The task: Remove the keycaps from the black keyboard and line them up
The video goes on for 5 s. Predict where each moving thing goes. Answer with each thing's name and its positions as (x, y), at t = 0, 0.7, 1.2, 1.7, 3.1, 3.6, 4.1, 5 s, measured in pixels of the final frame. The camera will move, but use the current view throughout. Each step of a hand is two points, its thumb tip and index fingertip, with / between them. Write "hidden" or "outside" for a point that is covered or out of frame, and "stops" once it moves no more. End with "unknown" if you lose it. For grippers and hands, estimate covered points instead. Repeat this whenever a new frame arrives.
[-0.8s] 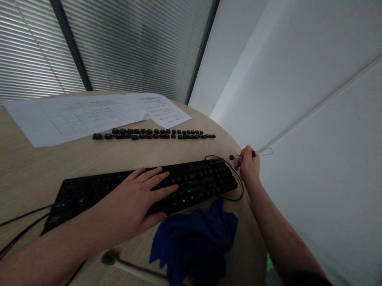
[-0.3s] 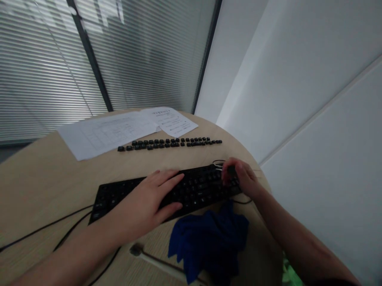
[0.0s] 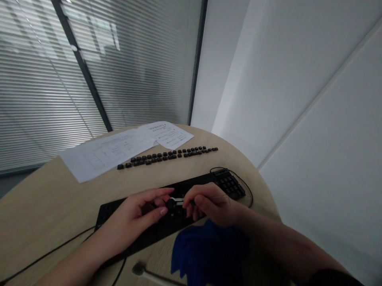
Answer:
wire keycap puller: (190, 202) (191, 214) (187, 219) (187, 223) hidden hidden hidden (119, 226)
small black keycap: (171, 203) (165, 212) (170, 211) (163, 202) (227, 150) (220, 149) (220, 149) (217, 157)
left hand: (168, 208)/(174, 194) (171, 216)/(169, 214) (172, 219)/(167, 214) (166, 209)/(161, 204) (138, 188)/(136, 195) (110, 190)/(111, 196) (105, 198)/(107, 199) (112, 216)/(107, 218)
right hand: (194, 201)/(184, 210) (193, 221)/(177, 225) (196, 229)/(181, 232) (197, 241)/(181, 238) (228, 152)/(228, 150) (220, 151)/(219, 150) (221, 152)/(218, 147) (102, 229)/(113, 228)

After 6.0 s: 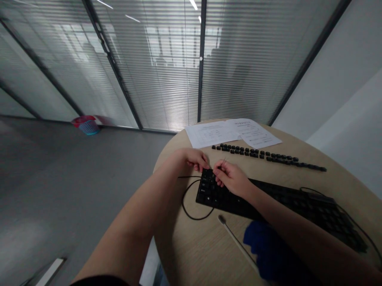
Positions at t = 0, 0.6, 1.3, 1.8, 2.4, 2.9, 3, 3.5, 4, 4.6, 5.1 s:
wire keycap puller: (218, 171) (213, 171) (211, 172) (214, 174) (218, 171) (231, 157) (230, 156) (228, 155) (226, 157) (227, 154) (227, 157)
wide black keycap: hidden hidden hidden (205, 177) (205, 173) (216, 153) stops
left hand: (210, 172)/(204, 171) (209, 171)/(206, 172) (207, 171)/(205, 172) (209, 171)/(204, 172) (209, 171)/(204, 171) (212, 157)/(206, 162) (213, 155)/(209, 159) (215, 153)/(211, 156) stops
right hand: (210, 171)/(213, 173) (207, 165)/(211, 171) (205, 174)/(208, 177) (208, 176)/(209, 178) (213, 170)/(213, 173) (229, 158)/(223, 159) (229, 156)/(225, 157) (226, 156)/(220, 156) (223, 156)/(216, 155) (227, 151)/(223, 152) (221, 156)/(219, 155)

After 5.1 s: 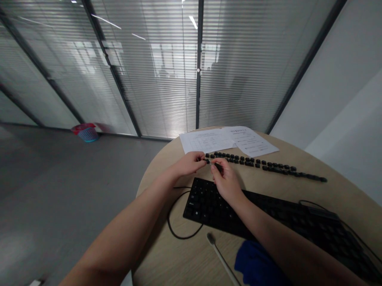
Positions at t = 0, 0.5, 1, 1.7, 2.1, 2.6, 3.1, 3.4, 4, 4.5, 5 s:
wire keycap puller: (219, 167) (226, 166) (229, 166) stops
left hand: (206, 163)/(200, 165) (201, 159)/(200, 163) (202, 162)/(198, 165) (200, 159)/(204, 156) (200, 161)/(203, 160) (200, 163)/(200, 160) (200, 162)/(201, 160) (200, 165)/(202, 163) (200, 161)/(203, 160) (198, 159)/(201, 157) (197, 159)/(199, 157)
right hand: (213, 165)/(211, 164) (219, 162)/(218, 162) (221, 162)/(219, 163) (222, 161)/(220, 162) stops

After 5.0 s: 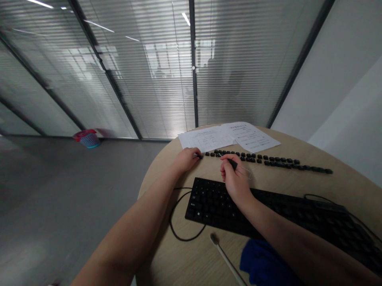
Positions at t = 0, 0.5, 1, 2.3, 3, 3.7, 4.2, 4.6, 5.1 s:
wire keycap puller: (232, 164) (222, 168) (230, 167) (214, 179) (208, 187) (213, 187) (214, 188) (215, 189) (223, 179)
small black keycap: hidden hidden hidden hidden hidden hidden hidden (202, 192) (206, 185)
left hand: (197, 158)/(200, 156) (198, 159)/(201, 156) (196, 155)/(197, 157) (202, 187)/(199, 184) stops
right hand: (224, 159)/(221, 160) (213, 165)/(212, 163) (223, 161)/(220, 166) (204, 176)/(208, 184) (198, 191)/(205, 194) (204, 186)/(209, 193) (205, 186)/(210, 195) (206, 186)/(211, 196) (216, 170)/(220, 182)

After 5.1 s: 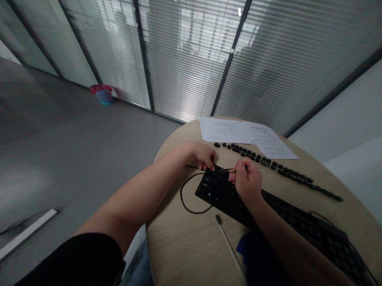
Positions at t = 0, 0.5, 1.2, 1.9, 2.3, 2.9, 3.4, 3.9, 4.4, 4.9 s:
wire keycap puller: (240, 170) (245, 163) (239, 164) (239, 165) hidden hidden hidden hidden hidden hidden
small black keycap: (221, 171) (226, 159) (221, 154) (224, 152) (225, 156) (227, 151) (223, 148) stops
left hand: (213, 173)/(210, 169) (223, 164)/(225, 163) (219, 158)/(217, 157) (222, 157)/(226, 155) (223, 161)/(227, 160) (209, 130)/(209, 135) (215, 143)/(216, 141) stops
right hand: (237, 160)/(235, 172) (247, 156)/(238, 163) (244, 156)/(233, 163) (233, 158)/(227, 151) (226, 159)/(224, 154) (227, 155)/(226, 151) (223, 151)/(221, 148) stops

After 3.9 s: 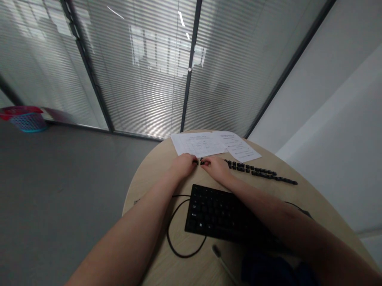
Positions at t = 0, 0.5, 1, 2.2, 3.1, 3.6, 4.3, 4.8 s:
wire keycap puller: hidden hidden hidden (235, 188) (229, 189) (226, 190) (224, 193) (222, 195)
left hand: (195, 163)/(196, 163) (194, 163)/(196, 163) (194, 164)/(196, 161) (209, 178)/(201, 183) (209, 180)/(201, 187) stops
right hand: (203, 166)/(201, 164) (202, 166)/(201, 164) (203, 165)/(201, 164) (229, 188)/(231, 191) (225, 187)/(222, 195) (221, 186)/(221, 196) (218, 194)/(219, 201) (214, 198)/(216, 203)

